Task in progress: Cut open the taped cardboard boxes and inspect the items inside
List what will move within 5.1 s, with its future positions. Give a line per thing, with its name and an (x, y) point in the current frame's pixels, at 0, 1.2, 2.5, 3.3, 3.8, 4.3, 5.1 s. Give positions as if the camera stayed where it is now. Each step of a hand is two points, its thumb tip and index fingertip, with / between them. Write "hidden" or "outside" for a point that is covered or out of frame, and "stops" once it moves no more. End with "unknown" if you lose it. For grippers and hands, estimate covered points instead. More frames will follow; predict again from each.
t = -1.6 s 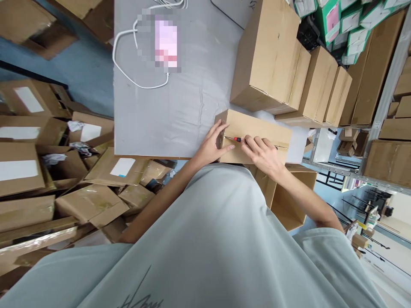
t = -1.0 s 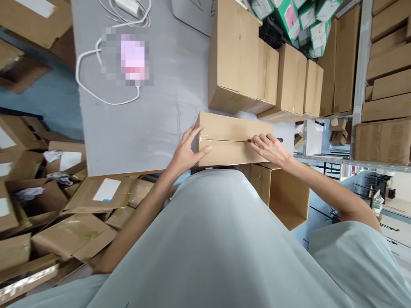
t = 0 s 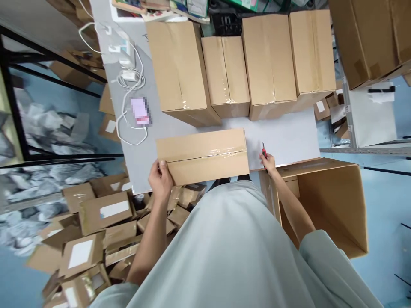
taped cardboard box: (203, 157) (237, 145) (197, 159) (198, 160) (200, 160) (203, 156) (209, 152)
red and black utility knife: (265, 153) (280, 142) (175, 183) (178, 202) (241, 182) (269, 170) (254, 164)
left hand: (164, 160)/(164, 157) (202, 152)/(207, 154) (178, 148)/(179, 135) (178, 144)/(179, 134) (174, 146)/(175, 133) (234, 145)/(239, 131) (238, 142)/(242, 131)
right hand: (259, 151)/(261, 156) (268, 144)/(276, 144) (177, 197)/(178, 170) (177, 226)/(182, 194) (233, 196)/(250, 173) (266, 178)/(276, 161) (255, 174)/(254, 161)

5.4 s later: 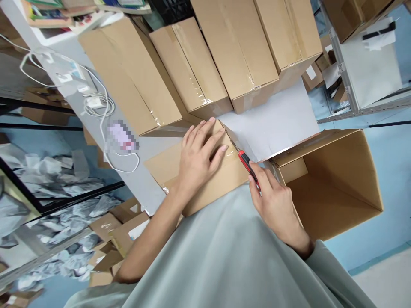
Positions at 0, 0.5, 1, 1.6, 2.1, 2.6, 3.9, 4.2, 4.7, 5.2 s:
taped cardboard box: (196, 168) (198, 168) (197, 168) (204, 167) (209, 170) (207, 171) (189, 188) (188, 195) (198, 161) (211, 162)
red and black utility knife: (249, 167) (245, 162) (241, 155) (251, 177) (258, 178) (257, 183) (241, 150) (244, 152) (251, 143) (243, 142)
left hand: (226, 147)/(226, 132) (226, 147)/(227, 132) (227, 147)/(227, 131) (228, 146)/(233, 134) (227, 145)/(231, 134) (227, 146)/(232, 134) (126, 200)/(134, 191) (117, 214)/(131, 195) (149, 169)/(156, 160) (168, 160)/(178, 157)
right hand: (253, 179)/(248, 164) (254, 180)/(246, 163) (251, 175)/(241, 157) (258, 201)/(249, 177) (270, 199)/(260, 180) (266, 205)/(259, 186) (232, 151)/(240, 154) (235, 159)/(242, 157) (242, 147)/(257, 151) (233, 150)/(250, 151)

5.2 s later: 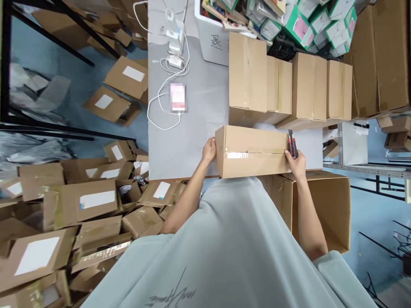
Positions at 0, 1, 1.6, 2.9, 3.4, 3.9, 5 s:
taped cardboard box: (253, 152) (240, 146) (240, 148) (235, 152) (251, 147) (281, 150) (281, 146)
red and black utility knife: (292, 146) (230, 149) (225, 150) (284, 155) (296, 141) (314, 141) (267, 160)
left hand: (214, 136)/(218, 139) (215, 158)/(215, 141) (216, 158)/(216, 141) (207, 138)/(199, 133) (204, 139)/(208, 148) (250, 138)/(249, 135) (262, 139)/(263, 126)
right hand: (285, 149)/(290, 156) (233, 152)/(232, 145) (239, 151)/(230, 147) (280, 151)/(280, 158) (291, 145)/(287, 149) (313, 147)/(313, 139) (272, 172)/(271, 157)

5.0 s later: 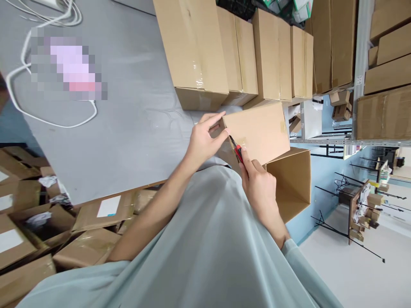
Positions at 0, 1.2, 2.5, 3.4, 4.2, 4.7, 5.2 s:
taped cardboard box: (252, 137) (232, 137) (236, 135) (226, 141) (195, 136) (217, 131) (220, 131)
red and black utility knife: (238, 154) (276, 143) (279, 138) (264, 143) (263, 146) stops
left hand: (230, 131)/(229, 114) (219, 110)/(214, 96) (271, 121)/(272, 110) (214, 141)/(207, 118) (118, 137)/(121, 141) (159, 110)/(160, 113) (213, 154)/(223, 149)
right hand: (246, 167)/(243, 150) (274, 149)/(267, 149) (278, 158)/(276, 137) (263, 142)/(261, 146) (244, 130)/(237, 126) (255, 133)/(255, 130) (260, 140)/(259, 133)

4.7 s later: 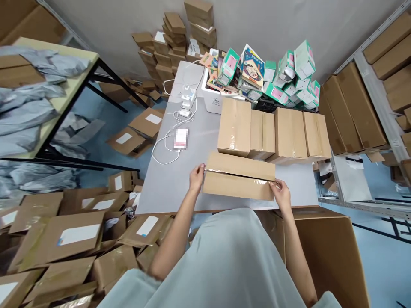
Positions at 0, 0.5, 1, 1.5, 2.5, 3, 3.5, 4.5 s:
taped cardboard box: (239, 177) (239, 177) (239, 179) (237, 179) (240, 173) (244, 174) (251, 179) (235, 208)
white foam wrapping sheet: hidden hidden (254, 186) (254, 186) (254, 186) (263, 171) (247, 172) (247, 164)
left hand: (206, 160)/(207, 161) (229, 195)/(238, 192) (224, 206)/(231, 210) (229, 199)/(234, 200) (254, 190)/(249, 182) (275, 181)/(271, 180) (250, 172)/(240, 172) (224, 163)/(216, 152)
right hand: (270, 183)/(273, 180) (272, 189)/(273, 183) (271, 160)/(265, 159) (253, 182)/(253, 185) (277, 185)/(270, 182) (272, 185)/(265, 182) (274, 185)/(266, 182) (293, 161)/(283, 151)

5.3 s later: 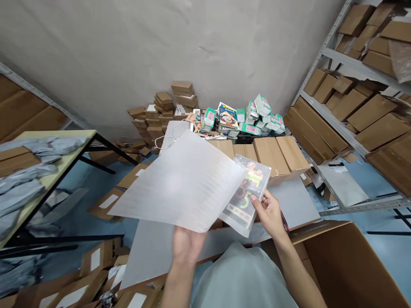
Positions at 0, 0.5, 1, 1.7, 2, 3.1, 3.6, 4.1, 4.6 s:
translucent plastic sleeve: (247, 195) (249, 216) (245, 203) (258, 199) (253, 193) (253, 199) (254, 202) hidden hidden
black 365 book: (247, 193) (249, 212) (245, 198) (252, 196) (247, 191) (196, 191) (227, 183) (240, 194) (236, 188)
left hand: (182, 204)/(192, 193) (206, 209)/(219, 198) (239, 206)/(236, 196) (235, 200)/(236, 190) (235, 193)/(240, 197) (174, 203)/(178, 199) (229, 211)/(224, 199) (228, 202)/(231, 203) (226, 200)/(229, 197)
right hand: (251, 195)/(248, 191) (262, 210)/(257, 206) (263, 196)/(257, 190) (270, 188)/(261, 191) (268, 181)/(258, 189) unknown

